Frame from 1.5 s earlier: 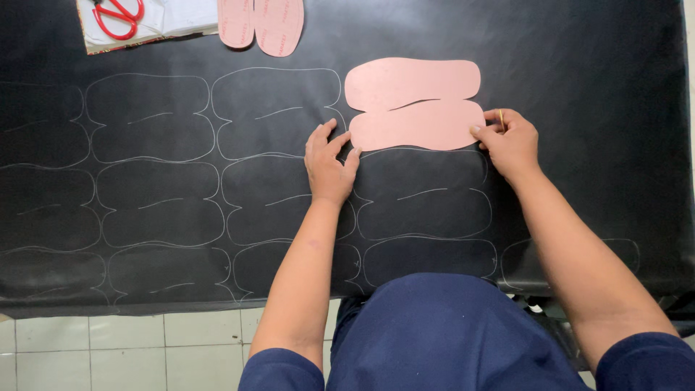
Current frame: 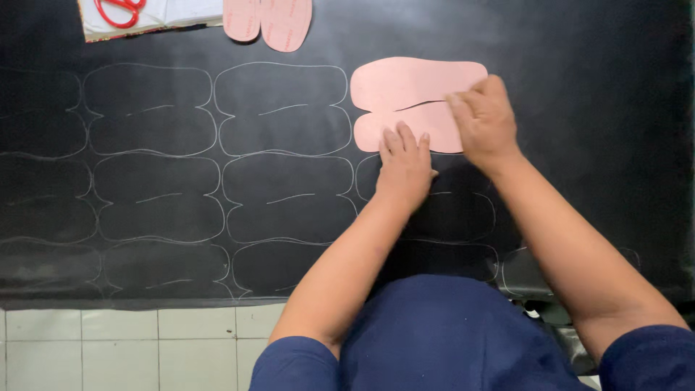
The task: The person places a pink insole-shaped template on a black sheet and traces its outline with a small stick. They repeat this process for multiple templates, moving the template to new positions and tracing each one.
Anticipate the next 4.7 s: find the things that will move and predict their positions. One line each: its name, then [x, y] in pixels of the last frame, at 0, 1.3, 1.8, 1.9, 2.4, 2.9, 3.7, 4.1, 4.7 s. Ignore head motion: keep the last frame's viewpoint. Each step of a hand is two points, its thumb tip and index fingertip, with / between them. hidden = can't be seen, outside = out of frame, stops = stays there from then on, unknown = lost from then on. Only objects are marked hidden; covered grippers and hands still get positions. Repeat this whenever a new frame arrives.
small gold tracing stick: hidden [354, 78] [446, 57] [482, 53] [479, 96] [487, 147] [438, 140] [426, 109] [463, 100]
left hand: [434, 172]/[425, 134] [434, 178]/[425, 134] [433, 180]/[426, 134] [432, 181]/[425, 134] [429, 178]/[424, 133] [426, 134]/[416, 132] [404, 140]/[410, 133] [400, 152]/[409, 137] [400, 152]/[410, 133]
right hand: [451, 104]/[452, 102] [351, 74]/[354, 72] [449, 52]/[449, 50] [473, 54]/[474, 53] [476, 97]/[474, 97] [479, 148]/[480, 146] [427, 138]/[426, 137] [421, 106]/[418, 106] [458, 95]/[458, 98]

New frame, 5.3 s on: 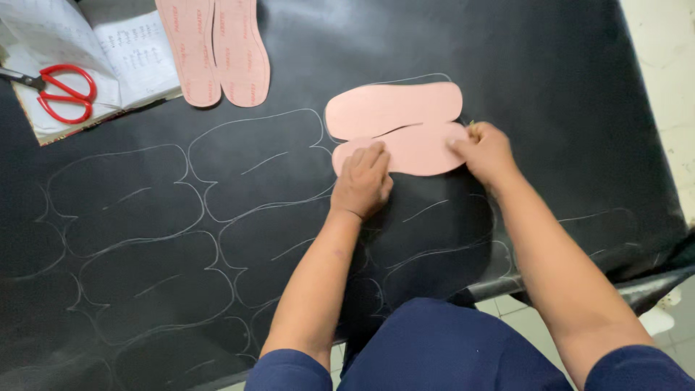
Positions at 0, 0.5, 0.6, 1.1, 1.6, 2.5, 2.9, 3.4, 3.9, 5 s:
pink double-insole template: [397, 128] [543, 153] [554, 148] [529, 168] [539, 171] [539, 173] [535, 171] [535, 171] [535, 169] [542, 174]
small gold tracing stick: [474, 130] [616, 158] [643, 164] [619, 173] [619, 176] [620, 178] [608, 173] [518, 215] [498, 199] [586, 118]
left hand: [386, 174]/[387, 153] [385, 165]/[371, 145] [419, 184]/[404, 165] [494, 229]/[479, 202] [495, 227]/[482, 203] [494, 229]/[483, 207] [495, 228]/[495, 210] [543, 230]/[528, 210] [543, 223]/[532, 211] [544, 232]/[548, 204]
right hand: [450, 140]/[462, 136] [594, 174]/[614, 164] [615, 174]/[626, 162] [595, 182]/[602, 173] [595, 183]/[597, 169] [596, 185]/[598, 170] [591, 182]/[597, 171] [523, 216]/[515, 213] [500, 205]/[499, 203] [582, 120]/[576, 118]

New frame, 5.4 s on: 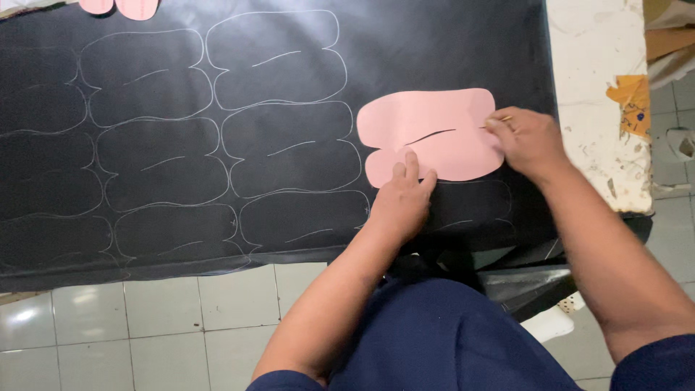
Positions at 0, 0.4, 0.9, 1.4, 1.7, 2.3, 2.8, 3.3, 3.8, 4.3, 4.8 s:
pink double-insole template: [430, 136] [430, 135] [431, 135] [432, 137] [431, 136] [430, 137] [452, 61] [420, 47] stops
small gold tracing stick: [497, 122] [520, 157] [426, 184] [436, 165] [434, 139] [517, 125] [537, 85] [499, 62] [499, 62] [498, 64] [504, 53]
left hand: [424, 200]/[431, 171] [428, 196]/[430, 174] [415, 139]/[418, 156] [409, 171]/[414, 166] [396, 185]/[411, 172] [396, 186]/[410, 172] [366, 125]/[365, 119] [362, 107]/[352, 85] [359, 103]/[351, 91] [360, 102]/[351, 90] [391, 102]/[394, 90]
right hand: [491, 121]/[491, 118] [513, 156]/[510, 154] [415, 185]/[412, 180] [422, 167]/[421, 165] [428, 138]/[425, 137] [506, 128]/[504, 131] [509, 94]/[514, 96] [475, 73]/[491, 60] [474, 74]/[488, 61] [473, 74]/[488, 62] [476, 70]/[497, 59]

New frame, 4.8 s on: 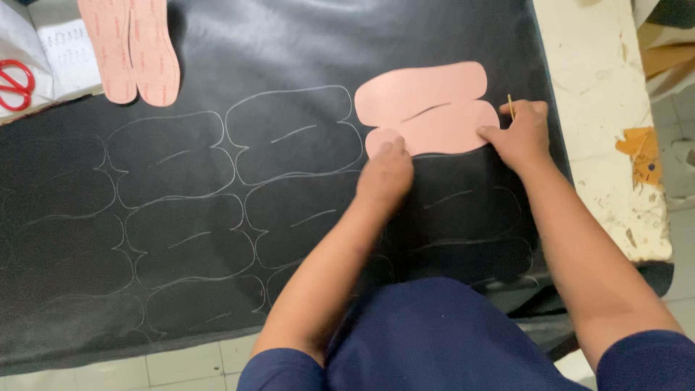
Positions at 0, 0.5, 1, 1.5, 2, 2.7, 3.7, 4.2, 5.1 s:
small gold tracing stick: [510, 109] [371, 150] [388, 114] [366, 76] [480, 58] [503, 101] [392, 161] [439, 109] [512, 109]
left hand: [403, 160]/[405, 147] [430, 174]/[429, 160] [420, 171]/[418, 161] [421, 168]/[421, 149] [418, 172]/[419, 149] [415, 171]/[418, 150] [408, 113]/[413, 138] [400, 161]/[414, 142] [402, 158]/[415, 140]
right hand: [484, 124]/[504, 113] [368, 146]/[368, 146] [388, 117]/[389, 118] [363, 78]/[365, 77] [482, 55]/[482, 59] [502, 97]/[500, 102] [390, 167]/[383, 161] [435, 108]/[432, 110] [505, 110]/[502, 113]

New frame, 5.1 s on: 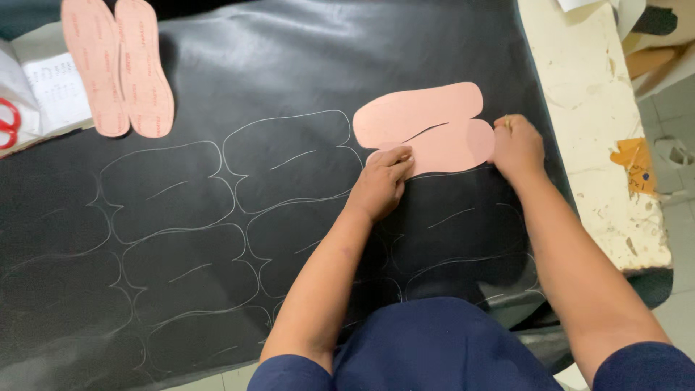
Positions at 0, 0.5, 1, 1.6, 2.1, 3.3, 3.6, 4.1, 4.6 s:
pink double-insole template: [424, 131] [428, 196] [386, 292] [377, 266] [377, 266] [390, 230] [391, 231] [393, 230] [327, 237]
small gold tracing stick: [507, 124] [488, 206] [449, 271] hidden hidden [452, 255] [453, 253] [429, 242] [405, 231]
left hand: [402, 177]/[414, 159] [384, 261]/[375, 236] [327, 320]/[319, 300] [255, 360]/[263, 343] [258, 379]/[267, 359] [226, 359]/[236, 362] [188, 377]/[193, 374] [235, 373]/[216, 356] [235, 323]/[220, 302]
right hand: [501, 126]/[497, 128] [471, 218]/[467, 215] [437, 282]/[430, 275] [360, 372]/[354, 358] outside [423, 267]/[449, 240] [421, 264]/[451, 241] [424, 265]/[450, 248] [385, 245]/[400, 232]

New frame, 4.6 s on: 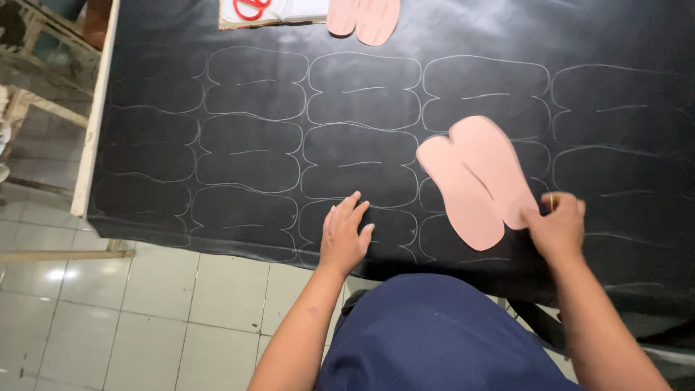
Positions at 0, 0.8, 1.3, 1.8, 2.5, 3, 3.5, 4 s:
pink double-insole template: [478, 181] [464, 181] [464, 181] [493, 181] [480, 176] [460, 164] stops
small gold tracing stick: [552, 203] [367, 206] [372, 209] hidden hidden [212, 193] [261, 184] [242, 183]
left hand: [372, 227]/[366, 203] [263, 223]/[258, 205] outside outside [176, 199]/[166, 183] [165, 196]/[159, 180] [140, 183]/[127, 168] [122, 168]/[100, 156]
right hand: [526, 210]/[543, 204] [352, 217]/[357, 200] [354, 217]/[365, 206] [489, 219]/[534, 223] [469, 203]/[498, 202] [204, 203]/[211, 174] [249, 168]/[249, 182] [226, 179]/[230, 178]

